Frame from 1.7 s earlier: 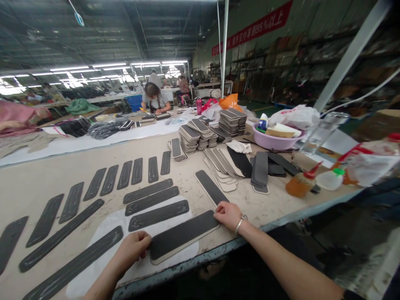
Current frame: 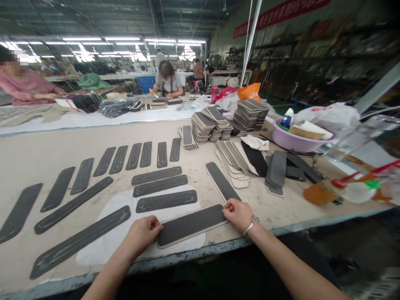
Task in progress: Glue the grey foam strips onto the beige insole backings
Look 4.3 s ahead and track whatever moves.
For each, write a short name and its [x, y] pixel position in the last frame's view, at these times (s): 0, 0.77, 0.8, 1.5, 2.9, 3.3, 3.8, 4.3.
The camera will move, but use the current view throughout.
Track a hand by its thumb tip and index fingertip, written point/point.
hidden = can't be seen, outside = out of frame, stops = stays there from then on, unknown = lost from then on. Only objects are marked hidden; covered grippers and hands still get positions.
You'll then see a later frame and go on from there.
dark grey foam strip: [191, 224] [194, 224] [194, 223] [195, 223] [198, 218] [197, 217] [196, 218] [200, 221]
beige insole backing: [192, 227] [192, 227] [192, 227] [192, 227] [192, 227] [192, 227] [197, 221] [202, 224]
left hand: [160, 226]/[157, 232] [162, 227]/[157, 229] [162, 227]/[157, 229] [161, 226]/[155, 229] [185, 252]/[186, 223] [184, 253]/[186, 223] [176, 228]/[177, 211] [182, 222]/[179, 224]
right hand: [226, 210]/[226, 210] [225, 211]/[225, 211] [225, 211]/[225, 211] [163, 277]/[163, 235] [209, 228]/[213, 203] [193, 244]/[193, 212] [213, 225]/[214, 200] [223, 217]/[221, 197]

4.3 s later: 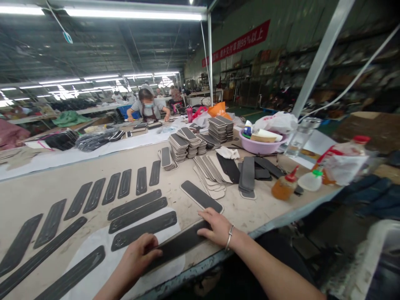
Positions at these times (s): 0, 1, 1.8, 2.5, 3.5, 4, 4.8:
dark grey foam strip: [181, 243] [205, 195] stops
beige insole backing: [182, 247] [205, 197] stops
dark grey foam strip: [41, 257] [41, 257] [41, 257] [41, 257] [39, 257] [87, 254] [167, 250]
beige insole backing: hidden [217, 180] [198, 194] [176, 252] [179, 249] [170, 255] [170, 255]
left hand: [159, 250]/[155, 252] [150, 266]/[152, 263] [131, 262]/[139, 255] [125, 270]/[127, 251] outside unknown
right hand: [199, 233]/[197, 213] [224, 191]/[226, 182] [216, 208]/[210, 202] [214, 236]/[206, 236] [205, 231]/[202, 220] [202, 223]/[198, 214] [204, 229]/[204, 223]

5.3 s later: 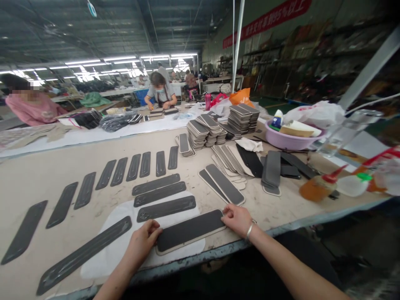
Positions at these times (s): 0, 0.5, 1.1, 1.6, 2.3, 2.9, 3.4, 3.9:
left hand: [161, 229]/[158, 230] [159, 235]/[159, 227] [160, 234]/[158, 228] [160, 234]/[159, 228] [159, 236]/[159, 228] [159, 235]/[159, 229] [159, 235]/[159, 229] [211, 252]/[204, 222]
right hand: [225, 218]/[224, 215] [223, 217]/[224, 216] [223, 218]/[223, 215] [223, 218]/[224, 217] [223, 219]/[224, 218] [184, 262]/[182, 227] [209, 239]/[208, 213] [212, 237]/[210, 214]

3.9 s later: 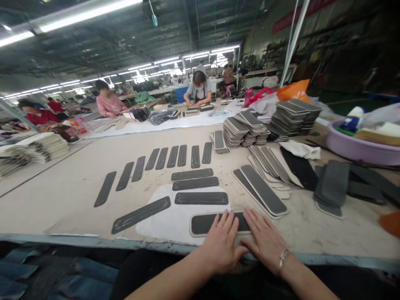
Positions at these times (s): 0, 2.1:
dark grey foam strip: [219, 223] [258, 191]
right hand: [243, 237]/[242, 214] [296, 185]/[293, 173]

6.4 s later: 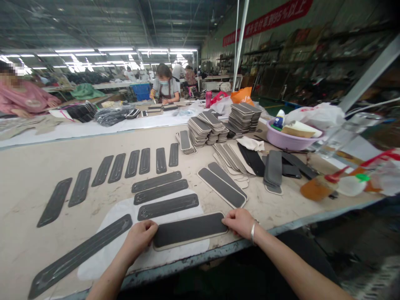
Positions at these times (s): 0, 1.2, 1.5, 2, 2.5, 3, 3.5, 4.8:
left hand: [157, 225]/[156, 235] [158, 230]/[156, 231] [160, 229]/[155, 230] [157, 233]/[155, 228] [159, 233]/[156, 228] [159, 232]/[157, 228] [157, 235]/[157, 231] [184, 261]/[183, 226]
right hand: [223, 220]/[227, 228] [222, 219]/[227, 227] [222, 219]/[227, 227] [223, 220]/[229, 229] [223, 220]/[228, 227] [223, 221]/[227, 227] [215, 227]/[215, 210] [214, 238]/[215, 214]

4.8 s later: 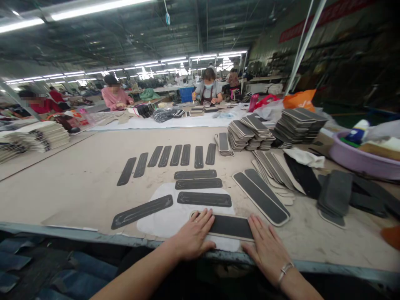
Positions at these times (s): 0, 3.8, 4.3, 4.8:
dark grey foam strip: [226, 226] [277, 195] stops
dark grey foam strip: [143, 212] hidden hidden [207, 234]
right hand: [244, 243]/[248, 220] [290, 222]/[283, 215] [267, 224]/[256, 213] [260, 231]/[259, 225]

